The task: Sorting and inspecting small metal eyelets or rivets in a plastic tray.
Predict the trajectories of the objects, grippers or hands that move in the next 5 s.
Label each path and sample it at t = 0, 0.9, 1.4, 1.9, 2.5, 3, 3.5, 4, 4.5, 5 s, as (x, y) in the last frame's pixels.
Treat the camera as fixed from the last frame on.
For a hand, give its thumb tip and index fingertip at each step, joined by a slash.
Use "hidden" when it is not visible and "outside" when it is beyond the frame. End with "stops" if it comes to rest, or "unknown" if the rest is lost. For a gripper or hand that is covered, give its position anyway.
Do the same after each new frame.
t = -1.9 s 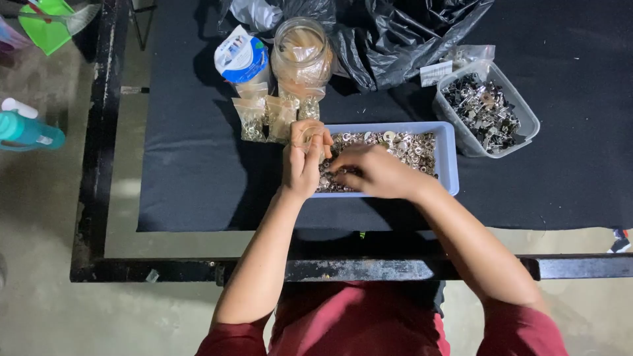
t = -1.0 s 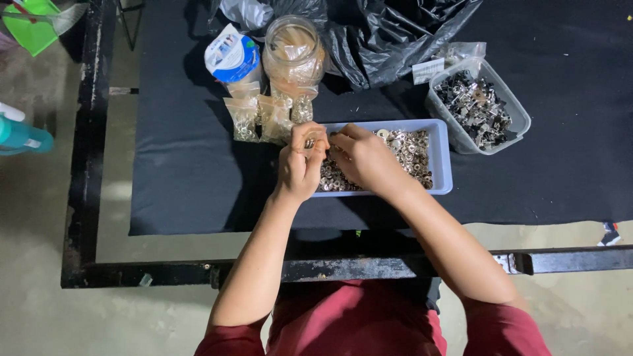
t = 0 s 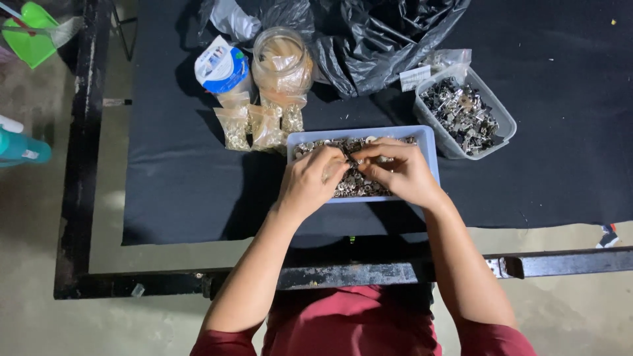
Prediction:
left hand: (346, 164)/(343, 160) (355, 174)/(356, 171) (348, 170)/(346, 148) (352, 175)/(356, 156) (342, 160)/(336, 132) (340, 158)/(340, 140) (341, 158)/(340, 146) (345, 165)/(346, 140) (346, 165)/(350, 142) (347, 167)/(351, 145)
right hand: (361, 167)/(355, 153) (352, 177)/(349, 168) (367, 157)/(368, 147) (356, 163)/(357, 163) (355, 169)/(361, 146) (351, 180)/(346, 165) (371, 161)/(367, 150) (392, 147)/(391, 141) (373, 170)/(370, 152) (366, 163)/(363, 152)

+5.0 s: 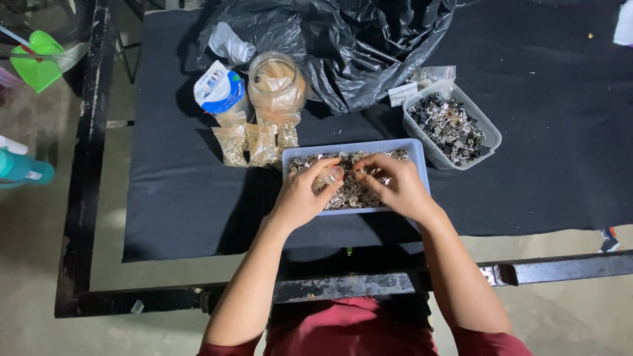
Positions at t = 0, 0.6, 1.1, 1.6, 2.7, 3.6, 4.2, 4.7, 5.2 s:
small clear zip bag: (327, 178) (326, 176) (323, 174) (324, 174) (320, 171) (299, 161) (282, 155) (289, 159) (307, 165)
left hand: (338, 180)/(342, 159) (338, 180)/(339, 158) (335, 177)/(335, 157) (333, 175)/(335, 156) (336, 172)/(331, 153) (311, 157)/(306, 146) (289, 153)/(276, 136) (303, 155)/(291, 139) (319, 160)/(316, 147)
right hand: (356, 176)/(353, 165) (366, 165)/(356, 157) (368, 165)/(360, 156) (367, 170)/(356, 160) (357, 173)/(352, 168) (338, 189)/(335, 178) (341, 168)/(335, 162) (334, 169)/(333, 163) (352, 178)/(355, 174)

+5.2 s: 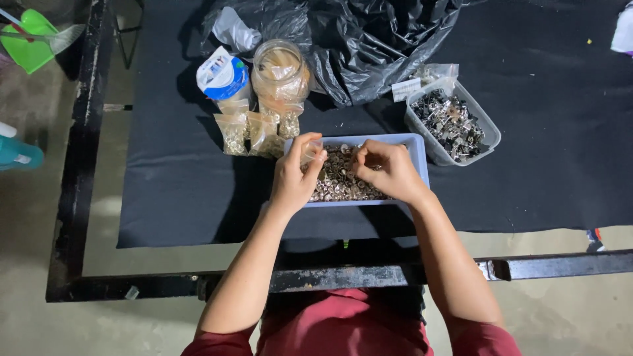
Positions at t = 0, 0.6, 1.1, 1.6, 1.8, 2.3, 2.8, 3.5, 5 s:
small clear zip bag: (311, 154) (292, 151) (291, 149) (295, 149) (295, 148) (304, 153) (312, 157) (327, 165) (291, 152)
left hand: (322, 151)/(320, 137) (288, 141)/(295, 130) (289, 141)/(294, 131) (298, 144)/(301, 133) (299, 144)/(302, 133) (309, 146)/(309, 134) (322, 151)/(321, 133) (337, 168)/(334, 143) (299, 143)/(302, 136)
right hand: (355, 170)/(358, 166) (338, 165)/(333, 161) (327, 165)/(328, 163) (364, 161)/(356, 162) (365, 169)/(358, 158) (353, 162)/(344, 155) (336, 167)/(334, 161) (350, 165)/(349, 159) (353, 151)/(360, 132)

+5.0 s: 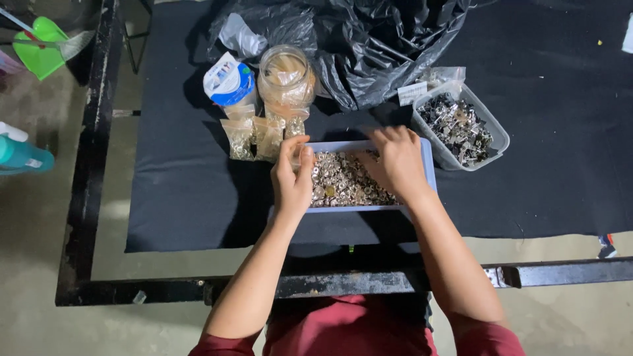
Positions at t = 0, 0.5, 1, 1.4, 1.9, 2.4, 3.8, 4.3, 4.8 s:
small clear zip bag: (298, 157) (303, 162) (324, 168) (325, 168) (357, 167) (350, 164) (338, 170) stops
left hand: (306, 148)/(308, 142) (312, 152)/(311, 142) (334, 163)/(332, 153) (334, 165)/(334, 154) (371, 169)/(374, 148) (352, 169)/(366, 138) (341, 176)/(354, 152) stops
right hand: (360, 157)/(366, 137) (370, 157)/(373, 153) (365, 154)/(362, 148) (391, 142)/(386, 133) (385, 177)/(381, 160) (380, 178)/(375, 169) (380, 171)/(374, 159) (363, 174)/(363, 169) (370, 173)/(373, 164)

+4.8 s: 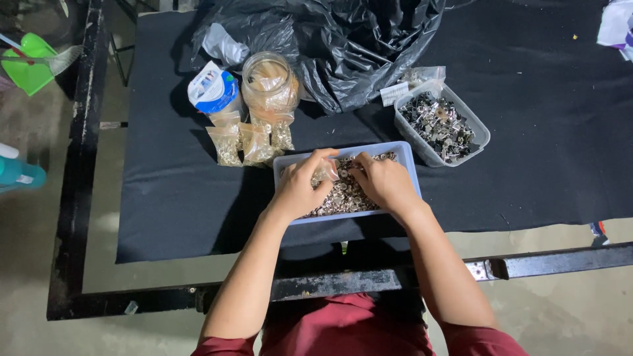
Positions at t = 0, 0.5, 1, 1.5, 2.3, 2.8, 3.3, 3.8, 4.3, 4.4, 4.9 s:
small clear zip bag: (324, 172) (325, 173) (326, 173) (321, 169) (299, 154) (295, 153) (294, 152) (300, 153) (303, 154) stops
left hand: (328, 179)/(340, 154) (328, 180)/(341, 155) (329, 180)/(342, 155) (325, 173)/(336, 147) (312, 151)/(311, 137) (306, 148)/(307, 135) (302, 147)/(305, 135) (310, 152)/(312, 138) (314, 153)/(316, 139) stops
right hand: (356, 173)/(358, 164) (363, 173)/(359, 167) (360, 176)/(348, 161) (357, 179)/(344, 167) (325, 202)/(324, 180) (356, 188)/(353, 181) (337, 194)/(332, 177) (341, 202)/(338, 189) (337, 203)/(333, 192) (336, 204)/(332, 191) (335, 197)/(333, 191)

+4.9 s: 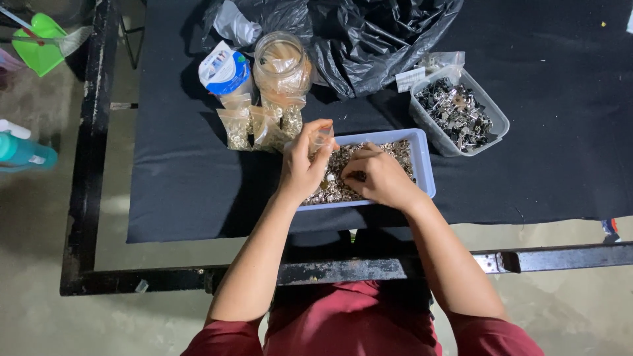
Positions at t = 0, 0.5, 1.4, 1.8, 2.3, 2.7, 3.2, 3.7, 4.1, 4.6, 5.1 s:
small clear zip bag: (319, 140) (337, 153) (355, 152) (405, 137) (397, 147) (409, 144) (427, 138) (422, 140) (416, 142) (377, 161) (381, 166)
left hand: (330, 139)/(331, 123) (347, 156)/(345, 125) (361, 159)/(340, 120) (346, 168)/(349, 162) (363, 163)/(365, 157) (362, 164)/(360, 165) (405, 190)/(400, 159) (369, 169)/(373, 169) (325, 157)/(333, 158) (351, 171)/(349, 160) (343, 165)/(348, 156)
right hand: (346, 184)/(344, 178) (364, 147)/(362, 142) (355, 165)/(350, 142) (402, 148)/(396, 140) (384, 154)/(388, 152) (390, 140)/(393, 148) (412, 121)/(405, 140) (403, 126)/(401, 146) (394, 134)/(397, 145) (368, 178)/(377, 160) (364, 177)/(372, 171)

